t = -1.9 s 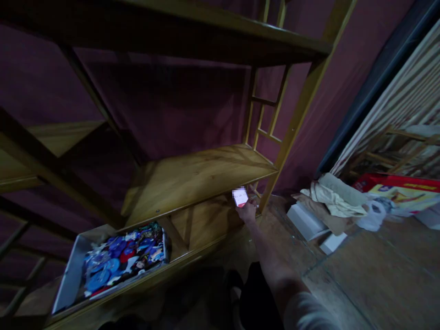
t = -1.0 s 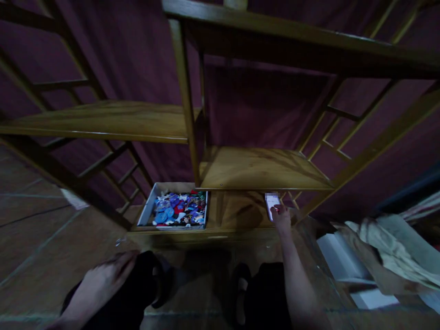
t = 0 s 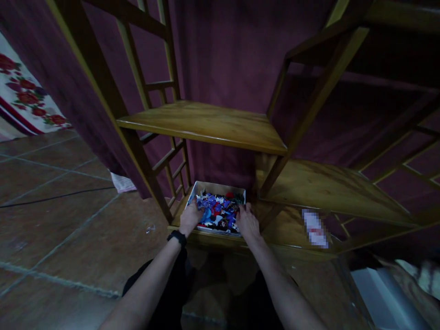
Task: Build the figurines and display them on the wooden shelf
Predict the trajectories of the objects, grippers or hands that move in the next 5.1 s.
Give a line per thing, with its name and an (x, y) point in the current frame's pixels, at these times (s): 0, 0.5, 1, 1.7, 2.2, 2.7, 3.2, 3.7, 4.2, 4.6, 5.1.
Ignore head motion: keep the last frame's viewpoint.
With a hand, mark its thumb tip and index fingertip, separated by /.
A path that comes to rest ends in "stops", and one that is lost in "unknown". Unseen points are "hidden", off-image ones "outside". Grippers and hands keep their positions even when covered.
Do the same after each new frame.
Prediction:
green creature figurine: (237, 200) (236, 200) (229, 193) (217, 193) (219, 199) (236, 224) (243, 244) (250, 246) (234, 226) (227, 225) (225, 234)
left hand: (203, 208)/(197, 198) (197, 205)/(196, 197) (205, 200)/(208, 199) (215, 204)/(212, 199) (215, 215)/(212, 213) (237, 251)/(225, 241) (246, 265)/(241, 251) (241, 270)/(251, 257) (233, 248)/(226, 241) (224, 246)/(222, 246) (223, 248)/(223, 252)
right hand: (240, 213)/(238, 207) (236, 212)/(236, 206) (233, 206)/(232, 198) (228, 207)/(228, 200) (233, 217)/(232, 207) (246, 244)/(245, 232) (264, 255)/(262, 243) (261, 258)/(263, 237) (249, 249)/(247, 237) (242, 251)/(240, 239) (241, 253)/(239, 242)

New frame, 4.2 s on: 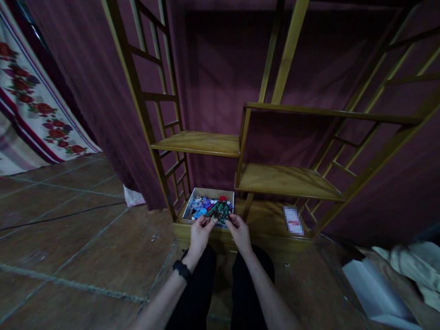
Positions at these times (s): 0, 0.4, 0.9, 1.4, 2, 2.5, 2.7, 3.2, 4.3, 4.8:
green creature figurine: (220, 211) (215, 212) (215, 220) (219, 216) (224, 217) (226, 216) (226, 217) (228, 220) (220, 213) (218, 215)
left hand: (216, 221)/(213, 218) (212, 222)/(211, 223) (212, 225)/(212, 229) (217, 226)/(212, 225) (220, 229)/(217, 227) (222, 227)/(219, 227) (222, 228)/(218, 228) (220, 230)/(221, 226) (218, 223)/(217, 221) (216, 221)/(214, 224)
right hand: (228, 223)/(228, 217) (224, 225)/(224, 219) (224, 228)/(224, 223) (225, 227)/(224, 226) (226, 226)/(227, 222) (228, 225)/(228, 220) (229, 226)/(228, 218) (228, 227)/(228, 225) (226, 222)/(225, 223) (225, 224)/(223, 221)

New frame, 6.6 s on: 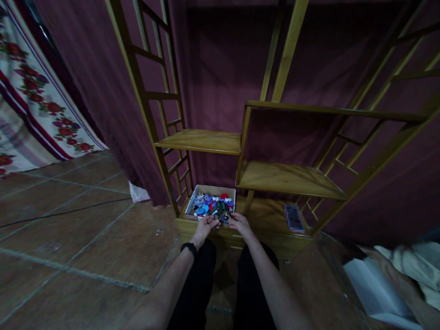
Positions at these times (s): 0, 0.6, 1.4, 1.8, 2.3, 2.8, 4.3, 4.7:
green creature figurine: (221, 211) (221, 212) (224, 214) (221, 211) (218, 210) (219, 209) (225, 217) (226, 222)

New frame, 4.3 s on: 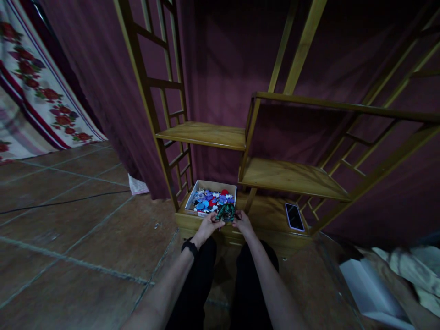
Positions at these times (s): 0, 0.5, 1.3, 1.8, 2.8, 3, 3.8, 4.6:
green creature figurine: (226, 214) (227, 219) (228, 228) (230, 229) (230, 230) (230, 230) (227, 222) (229, 217)
left hand: (226, 224)/(220, 219) (222, 226)/(221, 219) (218, 230)/(223, 228) (220, 230)/(222, 230) (221, 231)/(223, 230) (220, 231)/(223, 231) (220, 227)/(220, 224) (225, 229)/(221, 227)
right hand: (232, 219)/(234, 215) (233, 221)/(235, 215) (234, 223)/(235, 217) (235, 224)/(236, 218) (236, 225)/(236, 219) (235, 225)/(236, 220) (235, 226)/(236, 220) (234, 231)/(234, 230)

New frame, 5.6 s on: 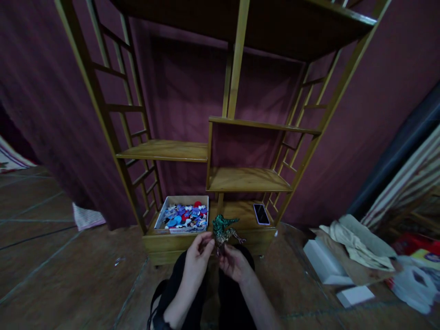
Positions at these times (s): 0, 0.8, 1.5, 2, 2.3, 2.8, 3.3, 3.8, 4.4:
green creature figurine: (222, 230) (216, 229) (215, 238) (214, 231) (217, 225) (223, 220) (233, 217) (232, 214) (240, 193)
left hand: (214, 241)/(213, 236) (211, 247)/(208, 236) (212, 255)/(209, 253) (213, 248)/(210, 245) (213, 239)/(211, 232) (221, 234)/(215, 225) (229, 230)/(226, 227) (228, 227)/(227, 226) (239, 206)/(234, 200)
right hand: (223, 245)/(220, 245) (228, 244)/(230, 241) (223, 269)/(214, 257) (229, 255)/(224, 246) (233, 246)/(231, 233) (233, 239)/(234, 228) (238, 229)/(238, 220) (239, 225)/(240, 218) (253, 205)/(254, 197)

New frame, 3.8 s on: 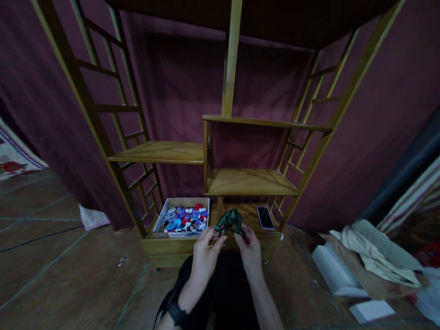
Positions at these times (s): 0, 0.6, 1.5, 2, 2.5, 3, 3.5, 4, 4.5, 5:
green creature figurine: (230, 222) (239, 198) (250, 208) (234, 245) (231, 254) (228, 253) (226, 249) (225, 244) (219, 237) (216, 236)
left hand: (225, 238)/(224, 236) (237, 213)/(232, 206) (240, 221)/(239, 217) (219, 255)/(227, 246) (215, 259)/(224, 253) (212, 257)/(222, 253) (209, 257)/(218, 247) (212, 252)/(217, 243) (214, 247)/(214, 246) (212, 246)/(212, 240)
right hand: (238, 235)/(240, 225) (253, 212)/(255, 204) (247, 216)/(248, 210) (234, 247)/(238, 234) (232, 260)/(236, 245) (229, 258)/(233, 244) (228, 253)/(231, 241) (225, 248)/(227, 243) (226, 247)/(227, 242) (224, 252)/(225, 244)

